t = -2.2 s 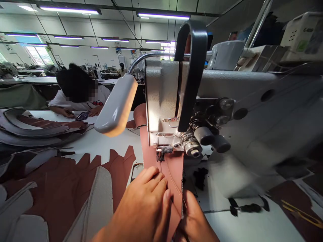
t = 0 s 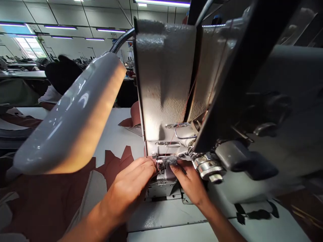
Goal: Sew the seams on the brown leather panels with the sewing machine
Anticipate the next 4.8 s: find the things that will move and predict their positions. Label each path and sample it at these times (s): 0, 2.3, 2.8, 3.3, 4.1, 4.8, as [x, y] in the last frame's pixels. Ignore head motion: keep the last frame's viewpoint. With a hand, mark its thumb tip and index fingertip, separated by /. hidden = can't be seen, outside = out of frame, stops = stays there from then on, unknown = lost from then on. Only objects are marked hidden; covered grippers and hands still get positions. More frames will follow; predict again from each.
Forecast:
brown leather panel: [99, 195] outside outside outside [165, 206] [166, 199]
left hand: [150, 175]/[159, 170] [113, 183]/[111, 176] outside outside [165, 178]/[150, 171] [150, 175]/[150, 172]
right hand: [174, 166]/[169, 163] [176, 208]/[175, 202] outside/[132, 201] outside/[184, 207] [175, 166]/[177, 168] [180, 165]/[180, 169]

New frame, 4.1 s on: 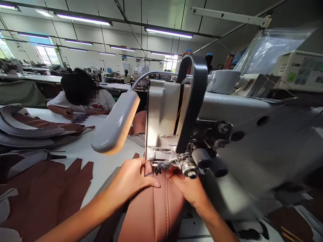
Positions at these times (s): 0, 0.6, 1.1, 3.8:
brown leather panel: [157, 205] [159, 202] [157, 207] [178, 224]
left hand: [159, 183]/[147, 176] [147, 180]/[146, 177] [149, 179]/[146, 175] [166, 227]/[160, 239]

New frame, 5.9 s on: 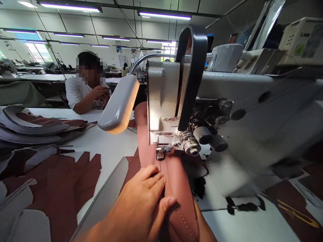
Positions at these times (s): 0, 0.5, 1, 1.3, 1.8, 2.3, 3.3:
brown leather panel: [171, 178] [168, 170] [162, 163] [156, 156] [148, 144] [147, 139] [135, 143]
left hand: [170, 195]/[167, 206] [171, 194]/[168, 196] [170, 195]/[167, 202] [167, 193]/[169, 197] [160, 181]/[170, 177] [154, 179]/[161, 172] [152, 161]/[157, 160]

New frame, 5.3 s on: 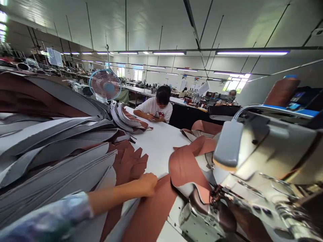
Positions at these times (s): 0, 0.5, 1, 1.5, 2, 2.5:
brown leather panel: [144, 212] outside outside outside [225, 234] [221, 236]
left hand: [162, 190]/[160, 185] outside outside [220, 211]/[211, 207] [217, 200]/[207, 198] [206, 193]/[207, 198]

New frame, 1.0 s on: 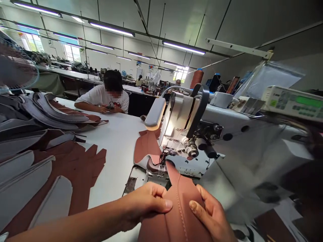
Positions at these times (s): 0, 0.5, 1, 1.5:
brown leather panel: [177, 212] [165, 187] [166, 178] [164, 181]
left hand: [180, 209]/[165, 210] [163, 167]/[158, 168] [162, 162]/[156, 163] [155, 161]/[156, 164]
right hand: [192, 197]/[186, 182] [176, 165]/[175, 159] [176, 161]/[175, 165] [177, 162]/[180, 167]

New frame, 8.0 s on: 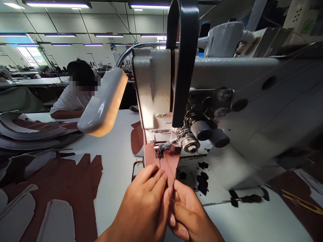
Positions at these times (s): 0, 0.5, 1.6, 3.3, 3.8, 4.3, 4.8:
brown leather panel: [166, 163] [161, 156] [152, 151] [151, 149] [151, 149] [151, 149] hidden
brown leather panel: [68, 216] [68, 216] [68, 216] hidden hidden [179, 211] [163, 190]
left hand: [166, 189]/[170, 196] [166, 181]/[173, 172] [149, 164]/[158, 162] unknown
right hand: [166, 190]/[158, 188] [163, 183]/[156, 179] [165, 164]/[169, 153] [127, 239]/[126, 212] unknown

